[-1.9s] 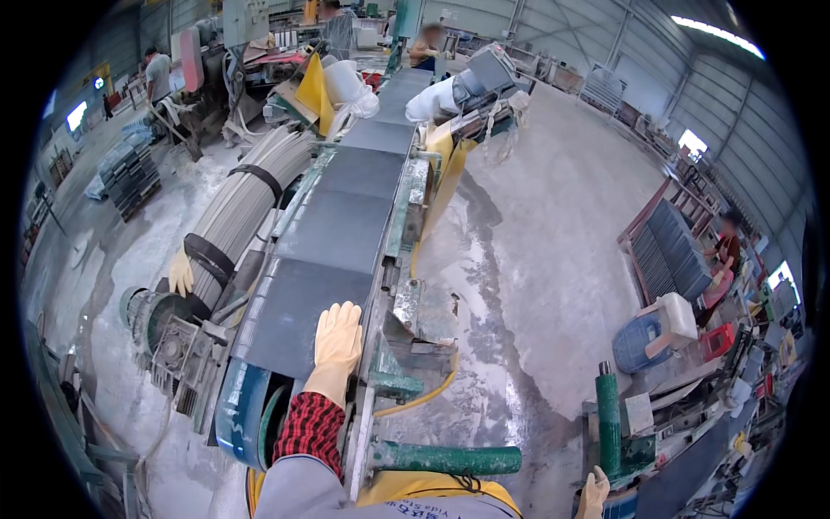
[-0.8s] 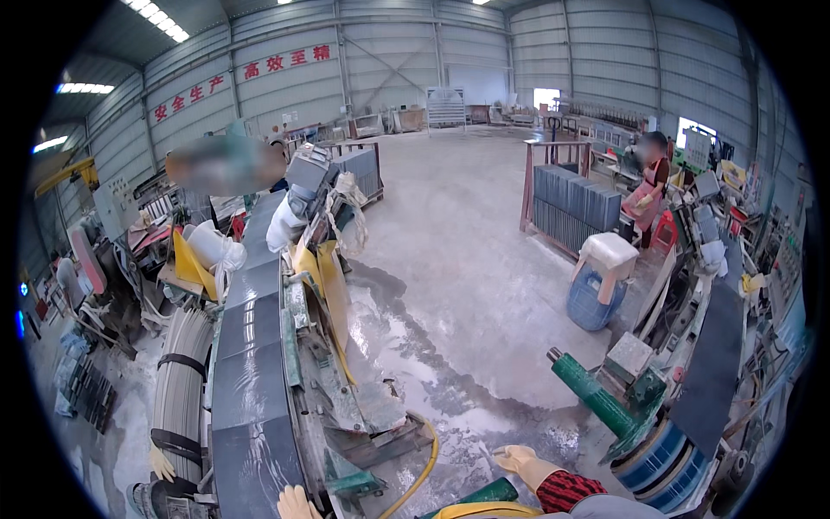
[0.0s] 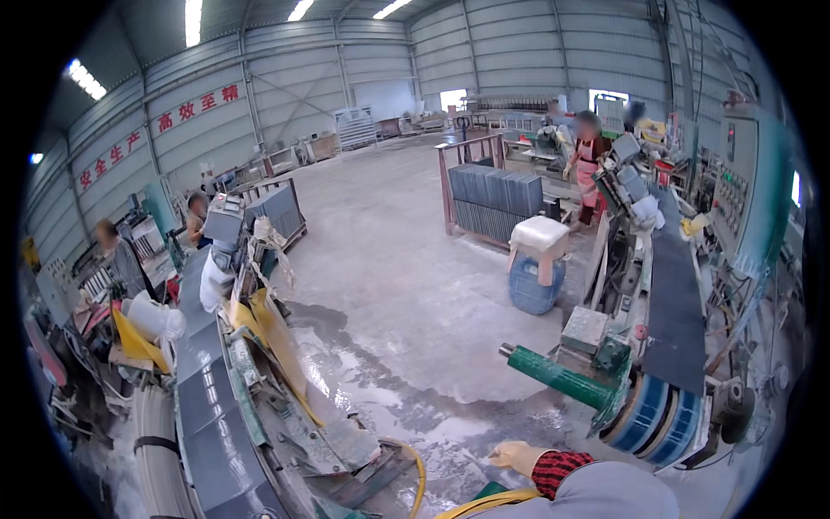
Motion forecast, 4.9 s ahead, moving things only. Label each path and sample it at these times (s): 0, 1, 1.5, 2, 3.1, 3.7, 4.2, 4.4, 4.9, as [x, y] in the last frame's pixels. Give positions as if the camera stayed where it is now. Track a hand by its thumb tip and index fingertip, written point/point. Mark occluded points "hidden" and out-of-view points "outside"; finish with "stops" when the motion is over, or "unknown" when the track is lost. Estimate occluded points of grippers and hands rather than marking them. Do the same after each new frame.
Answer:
left hand: outside/[268, 516] outside outside outside outside outside outside outside outside
right hand: [492, 464]/[492, 459] [494, 478]/[492, 478] [501, 477]/[499, 477] [505, 484]/[500, 484] [508, 483]/[502, 483] stops

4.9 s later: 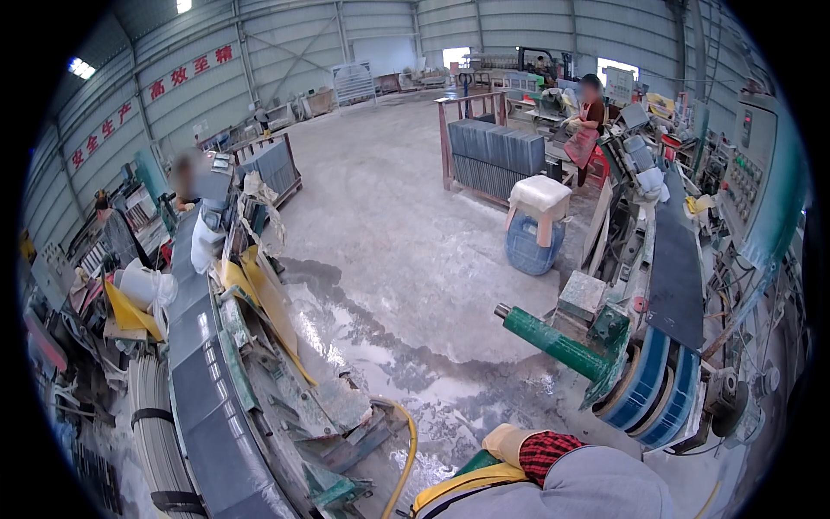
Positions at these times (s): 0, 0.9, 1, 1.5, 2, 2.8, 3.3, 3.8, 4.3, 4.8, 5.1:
dark grey square stone tile: [257, 501] [257, 501] [257, 501] [257, 501] [257, 501] outside outside [651, 401] [684, 358] [684, 327] [687, 323]
left hand: outside outside outside outside outside outside outside [588, 422]/[584, 416] [635, 358]/[633, 356] [640, 343]/[639, 343] [631, 346]/[625, 345]
right hand: [498, 452]/[495, 453] [512, 447]/[517, 440] [514, 445]/[519, 440] [520, 441]/[523, 437] [515, 443]/[518, 441] [506, 439]/[502, 438] [509, 482]/[481, 477] [644, 446]/[635, 438] [676, 405]/[672, 401] [671, 397]/[668, 395] [672, 395]/[659, 402]

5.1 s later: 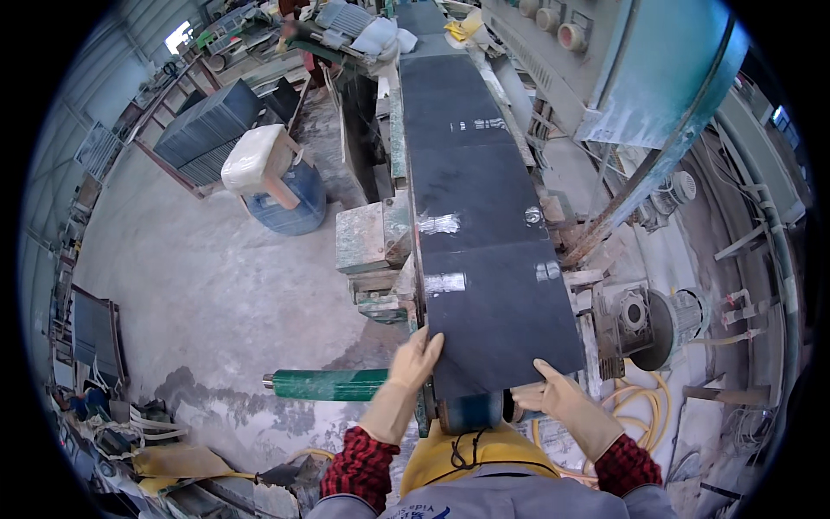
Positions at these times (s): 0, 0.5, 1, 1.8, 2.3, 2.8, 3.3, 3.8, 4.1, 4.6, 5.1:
dark grey square stone tile: [501, 318] [512, 420] [537, 455] outside stops
left hand: [436, 337]/[431, 326] [392, 413]/[384, 399] [395, 512]/[386, 500] outside outside outside outside outside outside outside outside
right hand: [537, 371]/[524, 376] [478, 374]/[473, 363] [508, 359]/[500, 351] [442, 441]/[430, 428] [384, 461]/[373, 450] [352, 488]/[344, 481] [325, 490]/[321, 486] [371, 461]/[374, 450] [373, 478]/[376, 465] [373, 494]/[378, 478] [370, 492]/[373, 476]

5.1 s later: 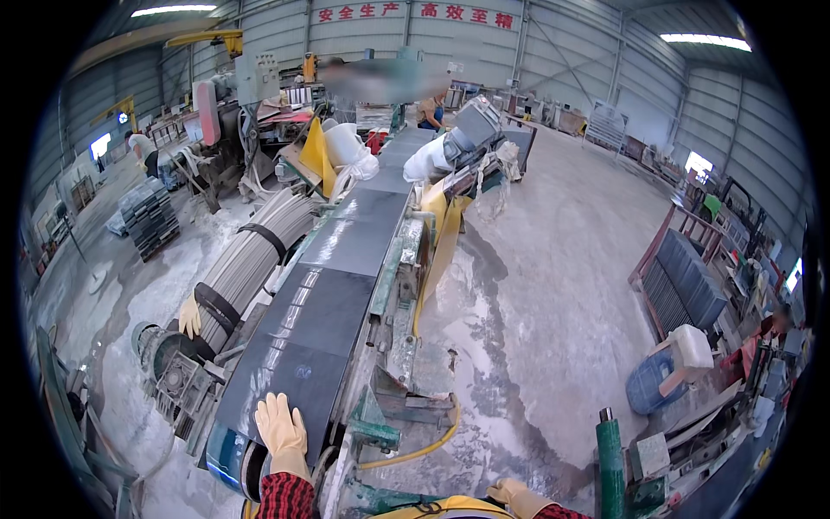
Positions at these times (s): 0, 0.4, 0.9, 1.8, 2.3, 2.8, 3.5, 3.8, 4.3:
dark grey square stone tile: [281, 392] [281, 392] [281, 392] [281, 392] [281, 392] [281, 392] [281, 392] [281, 392] [265, 428]
left hand: [295, 412]/[281, 397] [294, 416]/[280, 400] [293, 420]/[278, 403] [291, 426]/[277, 409] [292, 437]/[280, 421] [234, 424]/[219, 413] [222, 446]/[212, 431] [236, 477]/[226, 471] [221, 456]/[230, 454]
right hand: [484, 491]/[492, 491] [485, 489]/[491, 491] [485, 491]/[490, 490] [487, 487]/[490, 488] [495, 486]/[494, 486] [500, 486]/[498, 488] [493, 488]/[494, 489] stops

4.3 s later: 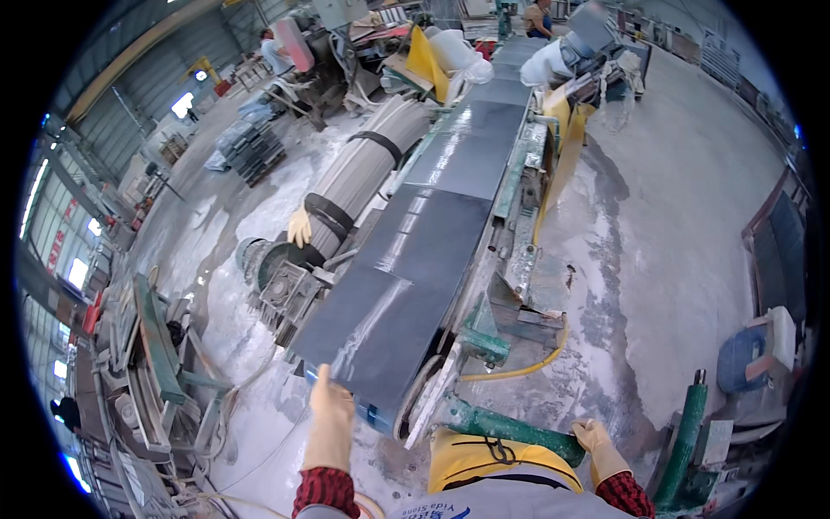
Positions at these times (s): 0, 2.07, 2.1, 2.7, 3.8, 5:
left hand: [321, 362]/[331, 360] outside outside outside [632, 472]/[634, 455] [438, 311]/[438, 289]
right hand: [575, 426]/[572, 425] outside outside outside outside [649, 507]/[654, 503]

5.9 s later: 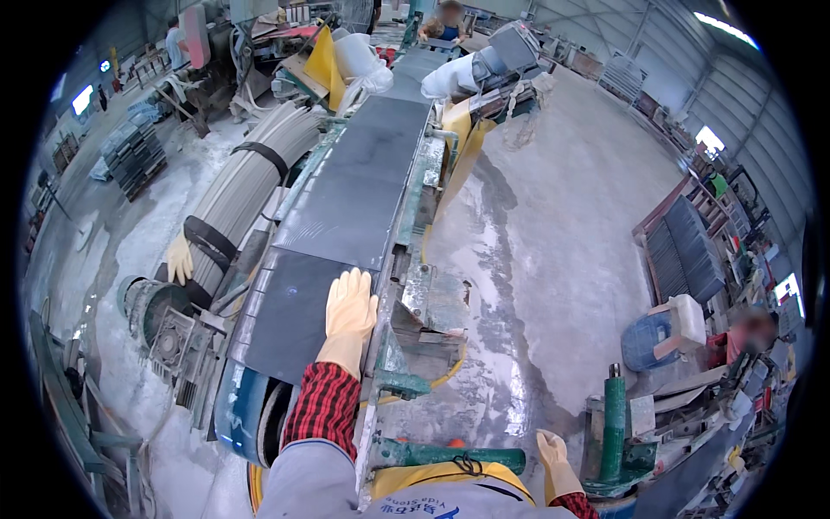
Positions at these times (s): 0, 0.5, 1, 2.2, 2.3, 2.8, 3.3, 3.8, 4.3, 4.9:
left hand: [372, 298]/[364, 274] [342, 395]/[338, 371] [340, 347]/[334, 327] [336, 353]/[331, 333] [337, 355]/[332, 334] [338, 359]/[330, 338] [334, 364]/[326, 343] [334, 367]/[326, 346] [332, 373]/[324, 352] [332, 379]/[323, 358]
right hand: [538, 435]/[535, 433] [514, 434]/[511, 431] [522, 438]/[522, 438] [502, 445]/[497, 446] [502, 444]/[499, 445] [502, 446]/[499, 447] [502, 446]/[500, 445] [502, 444]/[496, 442] [506, 446]/[502, 444] [500, 443]/[495, 440]

